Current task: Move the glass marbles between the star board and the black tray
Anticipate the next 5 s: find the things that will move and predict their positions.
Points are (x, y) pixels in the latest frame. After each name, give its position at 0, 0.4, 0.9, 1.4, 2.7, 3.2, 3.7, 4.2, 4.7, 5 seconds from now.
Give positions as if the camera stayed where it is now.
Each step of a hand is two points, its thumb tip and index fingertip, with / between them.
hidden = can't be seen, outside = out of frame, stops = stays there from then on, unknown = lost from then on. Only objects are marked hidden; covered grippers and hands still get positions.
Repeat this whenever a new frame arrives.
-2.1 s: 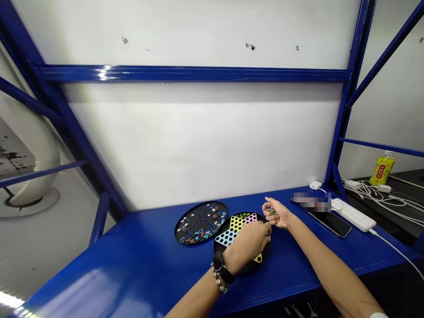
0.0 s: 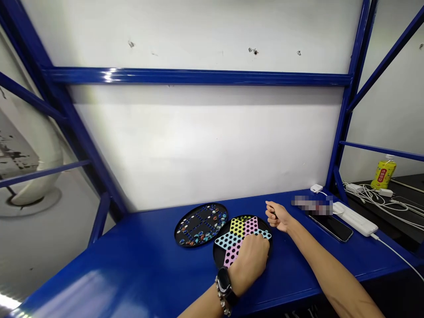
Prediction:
left hand: (265, 254)/(262, 255) (263, 253)/(261, 256) (215, 213)/(214, 220) (198, 219)/(198, 224) (200, 214)/(199, 218) (202, 215)/(201, 220) (207, 217)/(206, 224) stops
right hand: (266, 201)/(274, 210) (265, 202)/(273, 211) (264, 203)/(271, 213) (221, 209)/(228, 218) (236, 220)/(238, 218) (238, 221)/(241, 220) (244, 220)/(246, 225) (244, 215)/(250, 225) stops

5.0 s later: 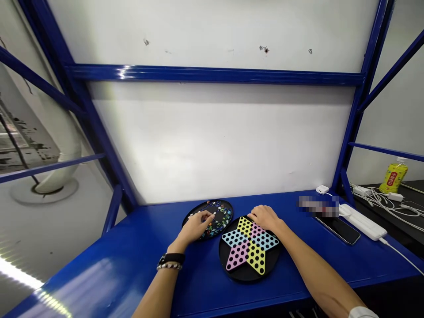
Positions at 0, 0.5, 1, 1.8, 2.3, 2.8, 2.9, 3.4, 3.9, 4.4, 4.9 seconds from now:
right hand: (249, 213)/(254, 221) (246, 216)/(252, 223) (249, 215)/(254, 223) (254, 203)/(257, 215) (257, 204)/(261, 215) (250, 217)/(260, 216) (250, 218)/(259, 216) (250, 219)/(253, 218) (252, 220)/(254, 222) (227, 213)/(236, 218) (217, 218)/(219, 215)

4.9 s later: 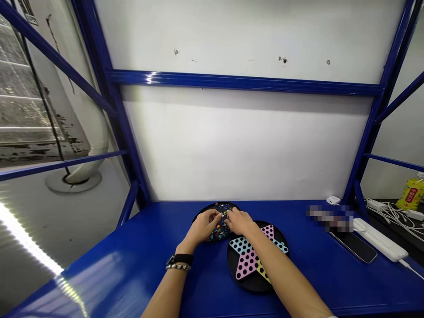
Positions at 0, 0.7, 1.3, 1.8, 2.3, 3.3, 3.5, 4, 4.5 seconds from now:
star-patterned Chinese checkers board: (257, 251) (257, 251) (258, 252) (259, 252) (259, 248) (262, 241) stops
left hand: (222, 213)/(219, 222) (223, 214)/(219, 222) (222, 214)/(218, 223) (221, 216)/(220, 215) (225, 221)/(225, 218) (211, 214)/(214, 218) (209, 214)/(212, 218) (221, 224)/(222, 225) (226, 222)/(229, 221)
right hand: (226, 220)/(228, 217) (240, 217)/(245, 221) (235, 223)/(239, 225) (259, 210)/(258, 211) (270, 221)/(272, 226) (272, 215)/(276, 221) stops

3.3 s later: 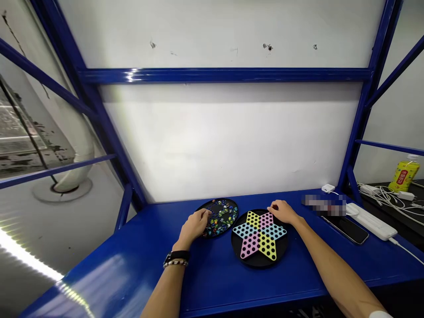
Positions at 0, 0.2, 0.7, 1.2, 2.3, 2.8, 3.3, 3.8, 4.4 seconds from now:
left hand: (207, 211)/(211, 215) (205, 211)/(209, 215) (217, 219)/(220, 220) (223, 217)/(225, 216) (216, 208)/(220, 207) (217, 221)/(219, 222) (212, 212)/(212, 215) (215, 223)/(215, 224) (248, 234)/(249, 233)

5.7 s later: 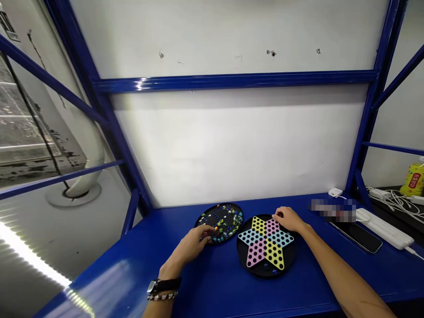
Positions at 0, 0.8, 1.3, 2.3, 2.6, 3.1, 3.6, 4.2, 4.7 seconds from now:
left hand: (210, 236)/(216, 231) (227, 239)/(231, 235) (243, 233)/(244, 234) (237, 211)/(240, 210) (241, 213)/(243, 213) (257, 256)/(261, 254) (206, 237)/(212, 231) (208, 228)/(212, 227) (204, 234)/(211, 227)

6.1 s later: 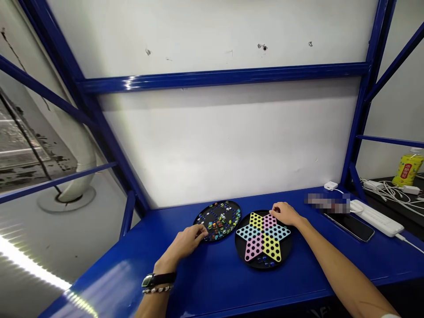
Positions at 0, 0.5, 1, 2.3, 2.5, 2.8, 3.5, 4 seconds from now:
left hand: (208, 230)/(207, 236) (196, 217)/(199, 214) (203, 217)/(201, 217) (226, 225)/(228, 221) (207, 233)/(211, 225) (210, 232)/(214, 226) (215, 234)/(219, 228) (218, 233)/(221, 232)

